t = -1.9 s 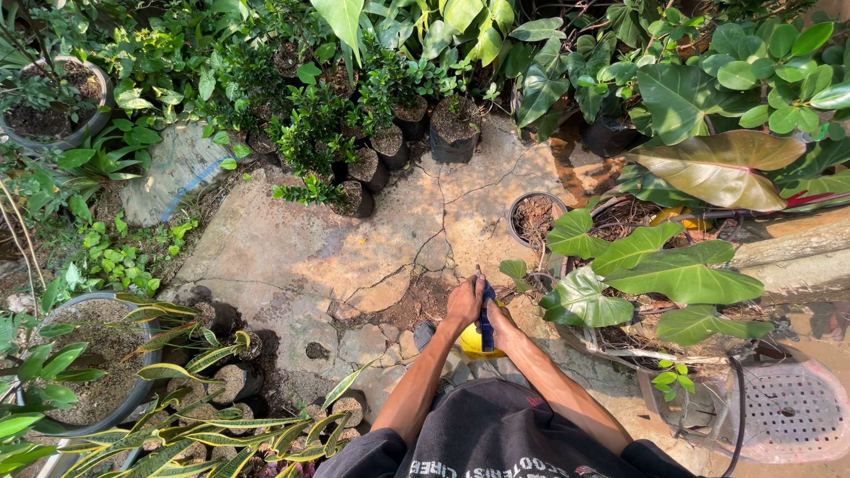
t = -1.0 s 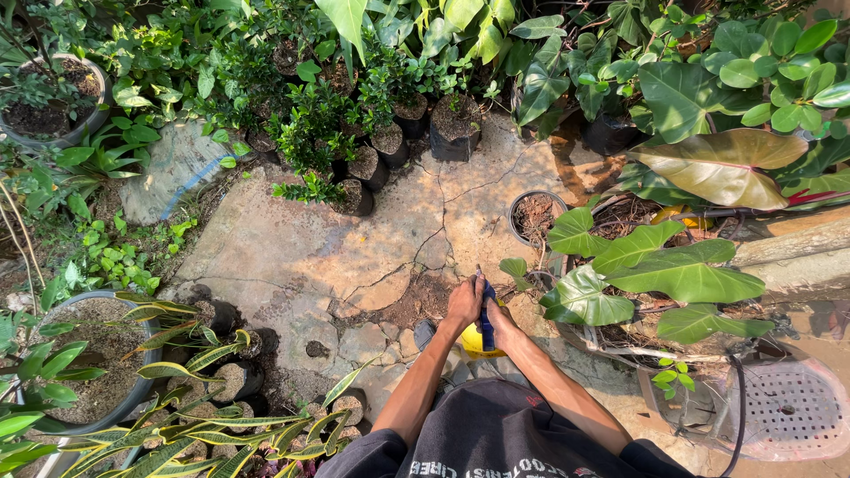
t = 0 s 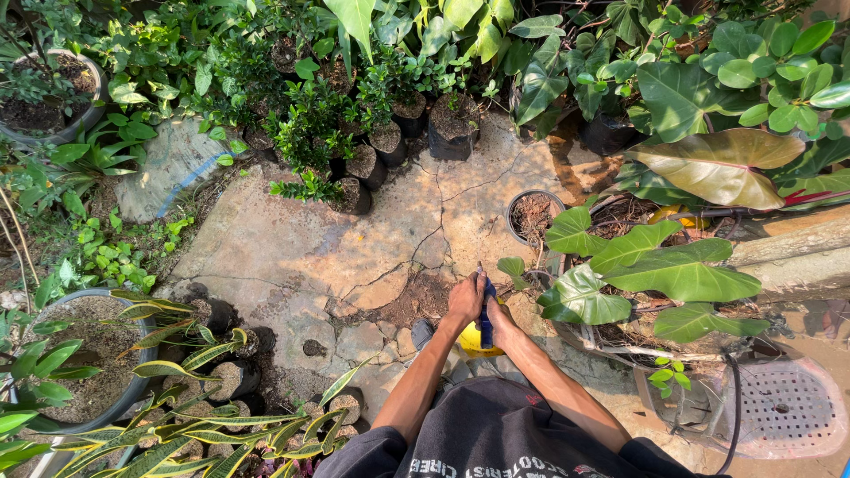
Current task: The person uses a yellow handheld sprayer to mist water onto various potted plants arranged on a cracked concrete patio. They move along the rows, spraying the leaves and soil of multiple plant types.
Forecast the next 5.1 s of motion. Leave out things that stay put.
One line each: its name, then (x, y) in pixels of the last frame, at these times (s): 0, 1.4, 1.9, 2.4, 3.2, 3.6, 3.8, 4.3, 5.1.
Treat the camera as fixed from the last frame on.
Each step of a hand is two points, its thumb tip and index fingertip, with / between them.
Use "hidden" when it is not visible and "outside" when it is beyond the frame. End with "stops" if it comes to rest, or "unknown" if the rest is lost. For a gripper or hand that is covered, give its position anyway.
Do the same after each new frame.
yellow handheld sprayer with blue top: (481, 328) (478, 326) (480, 328) (484, 329) (481, 329) (481, 330) (483, 327) (489, 320) (498, 305)
left hand: (483, 274)/(479, 280) (472, 272)/(467, 272) (476, 276)/(470, 274) (484, 277)/(479, 278) (484, 272)/(477, 280) (491, 260)/(485, 273) (482, 239)/(480, 250) (501, 253)/(490, 265) (502, 216)/(499, 230)
right hand: (485, 291)/(474, 302) (477, 290)/(468, 302) (478, 291)/(471, 304) (485, 295)/(477, 306) (482, 293)/(476, 305) (482, 299)/(474, 311) (483, 295)/(478, 311) (497, 281)/(488, 298) (501, 270)/(496, 287)

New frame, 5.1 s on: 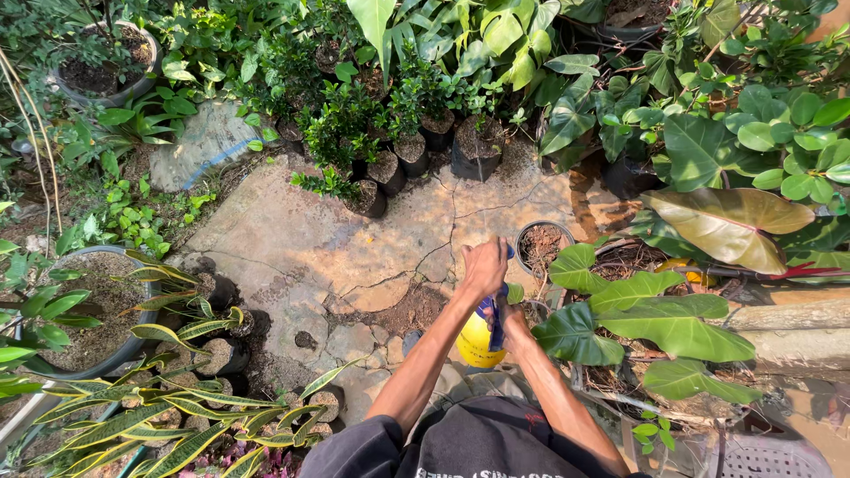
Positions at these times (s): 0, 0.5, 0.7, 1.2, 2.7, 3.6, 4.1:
yellow handheld sprayer with blue top: (486, 329) (497, 327) (500, 329) (486, 326) (318, 271) (330, 202) (318, 204)
left hand: (504, 242)/(500, 255) (512, 247)/(507, 256) (512, 242)/(508, 251) (475, 242)/(475, 250) (301, 211)/(307, 212) (307, 143)/(312, 148) (298, 144)/(306, 151)
right hand: (496, 295)/(488, 311) (510, 291)/(501, 307) (508, 291)/(502, 310) (488, 294)/(485, 312) (338, 236)/(332, 252) (338, 173)/(335, 193) (325, 173)/(321, 190)

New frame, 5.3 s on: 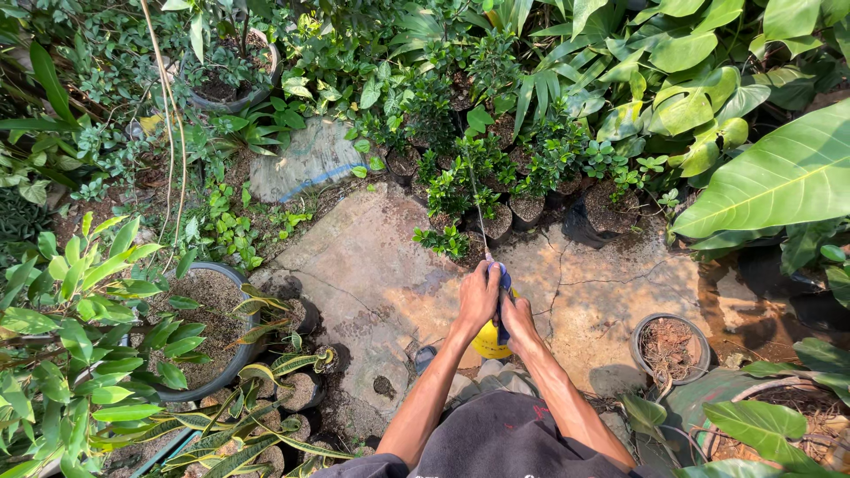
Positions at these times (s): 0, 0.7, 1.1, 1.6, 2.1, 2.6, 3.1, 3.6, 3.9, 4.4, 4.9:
yellow handheld sprayer with blue top: (495, 327) (498, 324) (494, 320) (494, 325) (493, 325) (492, 325) (488, 326) (479, 328) (465, 336) (437, 349) (412, 352)
left hand: (495, 265)/(493, 266) (497, 265)/(495, 267) (493, 262)/(492, 263) (492, 265)/(490, 269) (493, 264)/(491, 267) (491, 264)/(489, 267) (487, 265)/(485, 267) (480, 267)/(481, 272) (460, 275)/(463, 281) (430, 286)/(433, 287) (408, 290)/(412, 290)
right hand: (500, 288)/(493, 306) (502, 288)/(495, 303) (500, 287)/(492, 302) (499, 288)/(491, 305) (499, 287)/(491, 305) (498, 287)/(490, 304) (494, 287)/(486, 305) (488, 290)/(480, 307) (473, 298)/(464, 314) (446, 306)/(438, 323) (425, 309)/(418, 326)

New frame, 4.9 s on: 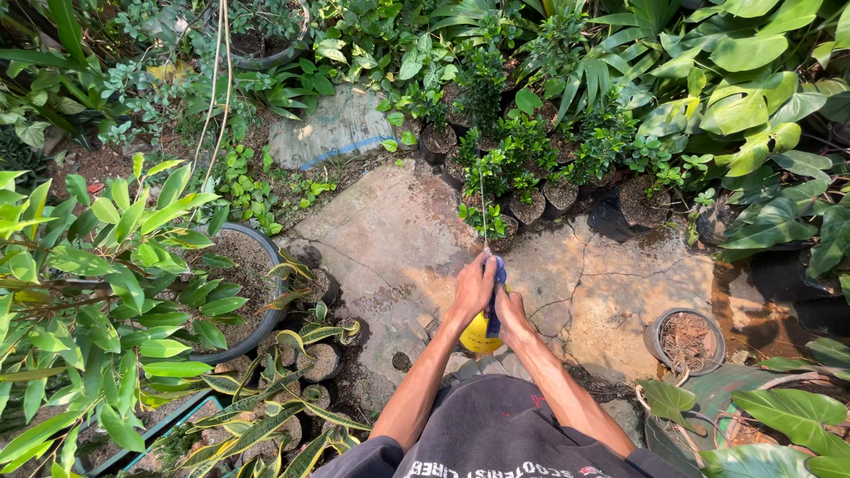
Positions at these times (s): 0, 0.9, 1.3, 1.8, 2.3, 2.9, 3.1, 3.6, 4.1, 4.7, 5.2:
yellow handheld sprayer with blue top: (485, 323) (478, 330) (474, 328) (482, 327) (475, 331) (479, 329) (480, 323) (478, 339) (471, 336) stops
left hand: (492, 259)/(490, 260) (485, 267)/(483, 268) (489, 240)/(487, 251) (498, 260)/(496, 264) (487, 260)/(490, 259) (488, 259)/(484, 246) (492, 259)/(494, 257) (486, 266)/(484, 255) (483, 267)/(483, 270) (479, 267)/(477, 273) (466, 272)/(465, 279)
right hand: (495, 282)/(487, 298) (487, 287)/(480, 306) (484, 294)/(476, 311) (496, 286)/(488, 307) (491, 284)/(480, 304) (493, 284)/(485, 301) (496, 284)/(484, 296) (491, 290)/(481, 307) (486, 289)/(476, 306) (482, 291)/(472, 305) (473, 297)/(468, 312)

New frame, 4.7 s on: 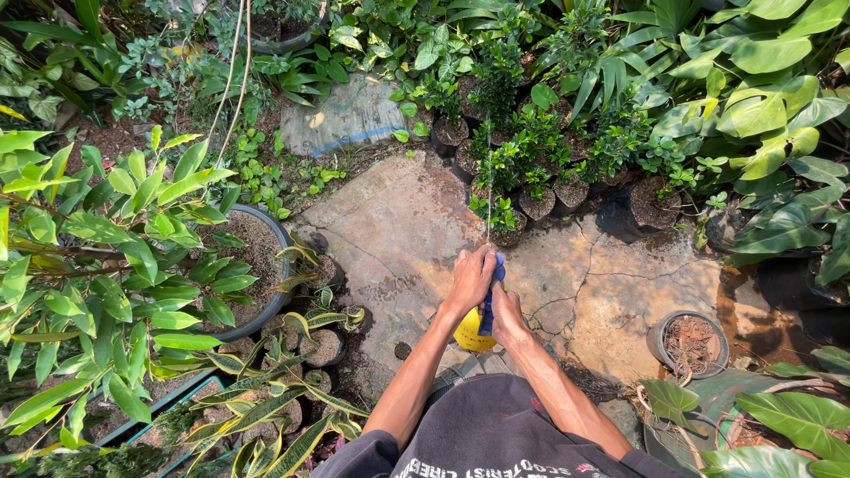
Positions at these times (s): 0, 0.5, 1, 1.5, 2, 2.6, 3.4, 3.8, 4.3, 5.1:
yellow handheld sprayer with blue top: (479, 320) (479, 323) (493, 322) (521, 317) (541, 315) (574, 315) (614, 301) (616, 304) (616, 305) (489, 350)
left hand: (493, 254)/(490, 260) (479, 259)/(478, 267) (511, 259)/(509, 265) (547, 258)/(541, 266) (564, 255)/(560, 260) (593, 251)/(584, 252) (623, 238)/(614, 244) (625, 243)/(613, 243) (624, 242)/(613, 242) (436, 299)/(439, 297)
right hand: (494, 280)/(483, 293) (484, 286)/(478, 300) (508, 285)/(497, 298) (540, 283)/(527, 297) (556, 283)/(545, 293) (586, 275)/(576, 290) (617, 262)/(609, 276) (619, 266)/(612, 281) (617, 267)/(608, 279) (472, 318)/(476, 335)

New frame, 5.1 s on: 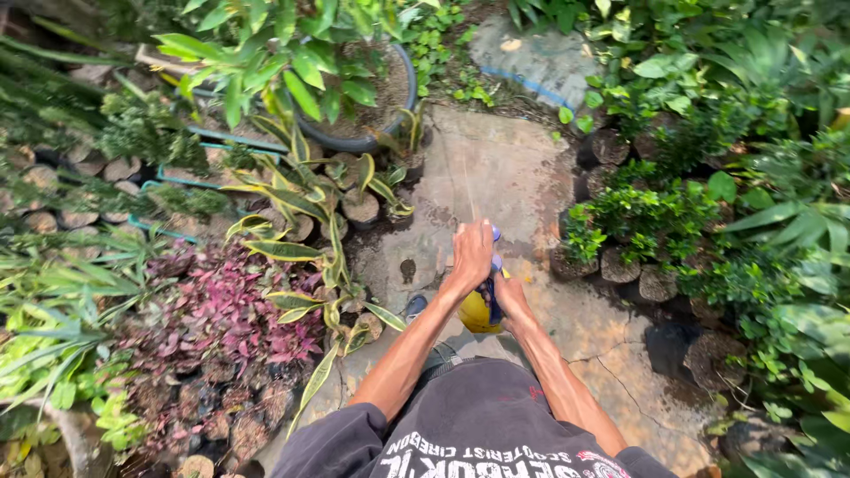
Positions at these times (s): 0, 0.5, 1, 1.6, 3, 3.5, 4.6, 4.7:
yellow handheld sprayer with blue top: (483, 303) (428, 279) (492, 235) (564, 177) (575, 188) (577, 196) (585, 184) (582, 185)
left hand: (487, 226)/(487, 230) (422, 208)/(427, 216) (468, 183)/(470, 190) (521, 138)/(515, 137) (535, 118)/(534, 123) (548, 150)/(545, 157) (555, 139)/(551, 149) (550, 141)/(549, 153)
right hand: (493, 272)/(483, 286) (438, 240)/(438, 267) (485, 198)/(491, 224) (551, 162)/(557, 187) (552, 160)/(558, 185) (553, 171)/(564, 192) (563, 161)/(570, 183) (558, 162)/(565, 183)

